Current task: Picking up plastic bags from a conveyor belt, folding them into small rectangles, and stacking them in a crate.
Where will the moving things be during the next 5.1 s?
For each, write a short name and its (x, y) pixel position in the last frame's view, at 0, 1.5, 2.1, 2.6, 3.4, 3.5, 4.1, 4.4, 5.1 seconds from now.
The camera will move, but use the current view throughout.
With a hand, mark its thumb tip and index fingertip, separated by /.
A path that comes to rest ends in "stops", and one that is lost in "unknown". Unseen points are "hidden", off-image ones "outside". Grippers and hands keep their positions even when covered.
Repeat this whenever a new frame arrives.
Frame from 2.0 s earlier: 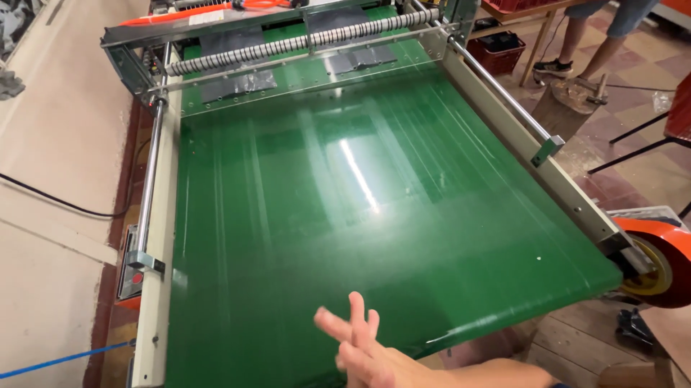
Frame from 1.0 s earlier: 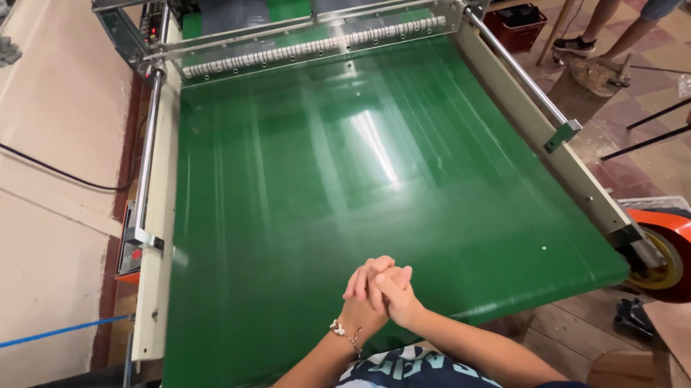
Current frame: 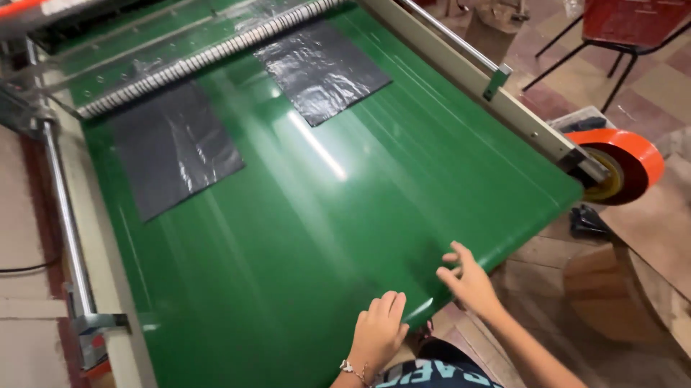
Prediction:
dark gray plastic bag: (321, 69) (444, 191) (387, 189) (392, 185) (405, 204) (404, 203) (403, 207) (413, 207) (433, 202)
left hand: (406, 326)/(403, 297) (474, 284)/(470, 284) (335, 172)/(332, 173) (354, 167)/(339, 161) (342, 219)/(333, 218) (354, 218)/(332, 214) (396, 248)/(371, 220) (401, 249)/(397, 252) (408, 203)/(395, 211)
right hand: (441, 271)/(453, 243) (549, 214)/(537, 197) (402, 140)/(410, 134) (390, 139)/(392, 125) (455, 203)/(453, 201) (452, 209)/(449, 199) (426, 195)/(426, 165) (413, 257)/(398, 236) (458, 212)/(461, 211)

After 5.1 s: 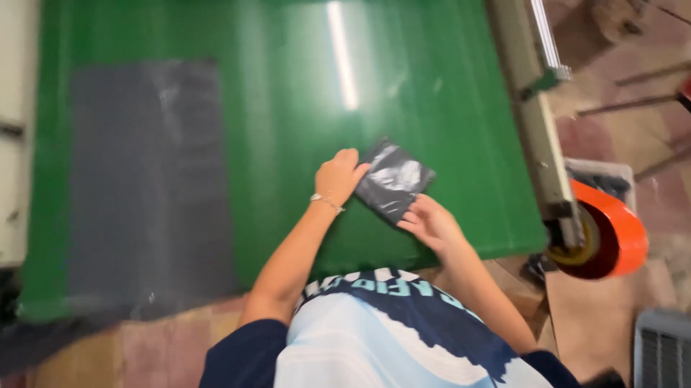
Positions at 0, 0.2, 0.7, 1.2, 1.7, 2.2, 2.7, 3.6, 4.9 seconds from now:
dark gray plastic bag: (151, 189) (151, 189) (161, 187) (141, 147) (193, 138) (195, 141) (169, 156) (179, 168) (229, 180)
left hand: (367, 168)/(350, 169) (314, 188)/(298, 188) (61, 305)/(63, 318) outside/(6, 203) (92, 107)/(74, 86) (98, 110)/(78, 88) (43, 117)/(98, 121) (120, 213)/(114, 216) (190, 176)/(185, 170)
right hand: (412, 203)/(415, 204) (411, 215)/(417, 208) (201, 312)/(169, 308) (190, 209)/(185, 202) (229, 93)/(229, 83) (208, 82)/(218, 65) (188, 143)/(175, 136) (167, 218)/(137, 189) (235, 202)/(265, 185)

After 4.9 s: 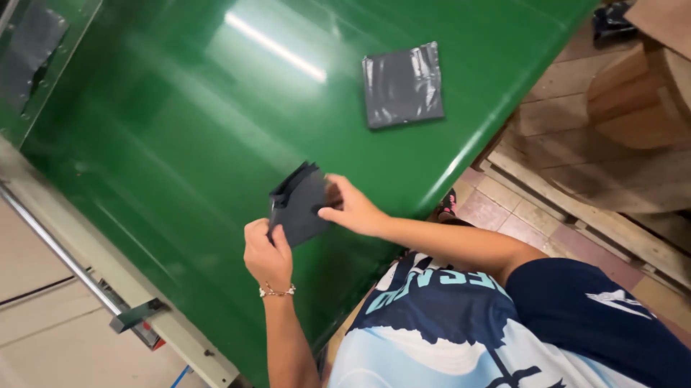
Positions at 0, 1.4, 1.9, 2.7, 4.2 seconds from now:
dark gray plastic bag: (300, 205) (443, 67) (591, 130) outside outside
left hand: (276, 223)/(269, 222) (401, 74)/(388, 69) (528, 119)/(523, 109) (623, 129)/(625, 128) outside/(663, 108)
right hand: (320, 211)/(327, 182) (443, 85)/(461, 24) (552, 127)/(542, 111) outside outside

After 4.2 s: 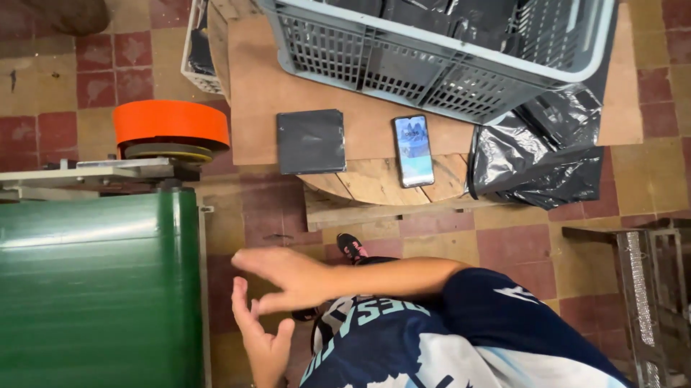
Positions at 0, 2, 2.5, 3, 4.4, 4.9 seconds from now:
dark gray plastic bag: hidden outside outside outside outside (55, 331)
right hand: (258, 305)/(251, 275) outside outside (102, 313)/(92, 289) (126, 282)/(140, 289) outside/(8, 288)

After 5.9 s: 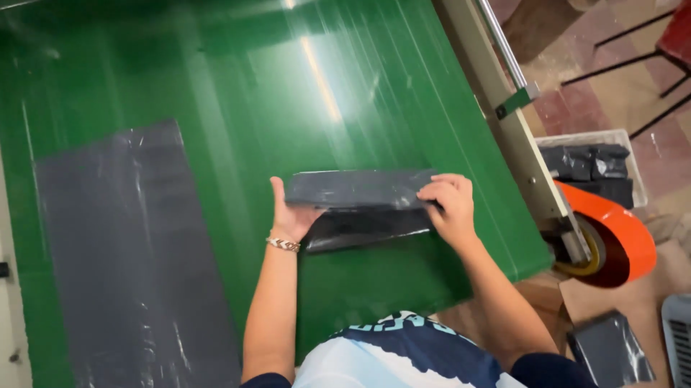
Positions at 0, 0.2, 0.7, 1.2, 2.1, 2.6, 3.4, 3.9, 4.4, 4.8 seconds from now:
dark gray plastic bag: (365, 203) (370, 213) (377, 223) (380, 220) (410, 231) (403, 233) stops
dark gray plastic bag: (132, 264) (132, 264) (132, 264) (132, 264) (132, 264) (132, 264) (147, 265) (147, 276) (185, 270) (206, 248)
left hand: (272, 176)/(310, 176) (282, 196)/(299, 192) (378, 221)/(366, 192) (340, 252)/(333, 253) (383, 218)/(368, 219) (286, 376)/(244, 345) (195, 371)/(190, 361) outside (68, 320)/(60, 314) (87, 235)/(79, 230)
right hand: (425, 200)/(419, 199) (431, 227)/(423, 225) (355, 229)/(362, 193) (361, 255)/(358, 221) (427, 239)/(426, 240) (306, 338)/(298, 317) (215, 352)/(172, 352) (183, 369)/(183, 371) (232, 283)/(220, 275) (211, 214)/(226, 199)

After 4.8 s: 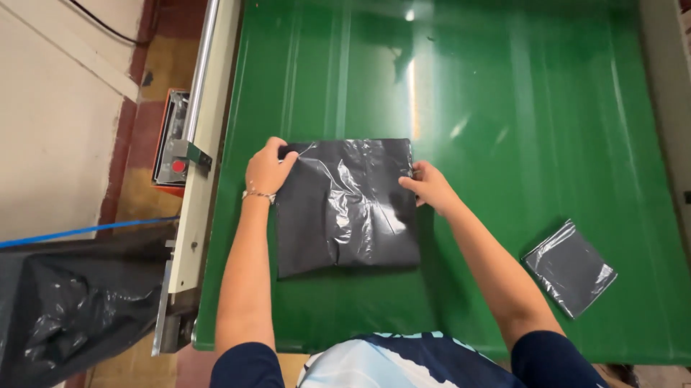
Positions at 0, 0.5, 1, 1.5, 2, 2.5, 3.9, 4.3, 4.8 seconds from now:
dark gray plastic bag: (348, 207) (345, 202) (350, 203) (355, 203) (356, 209) (350, 242) (391, 253) (503, 281) (560, 267)
left hand: (297, 155)/(287, 148) (285, 252)/(272, 247) (328, 283)/(307, 277) (365, 263)/(350, 227) (306, 197)/(338, 188) (288, 232)/(269, 216) (382, 238)/(370, 232) (489, 264)/(476, 256) (560, 247)/(540, 239)
right hand: (401, 179)/(410, 171) (410, 257)/(420, 231) (424, 250)/(431, 227) (411, 188)/(426, 157) (393, 161)/(397, 152) (407, 268)/(400, 268) (406, 267)/(401, 266) (527, 308)/(549, 292) (590, 294)/(629, 284)

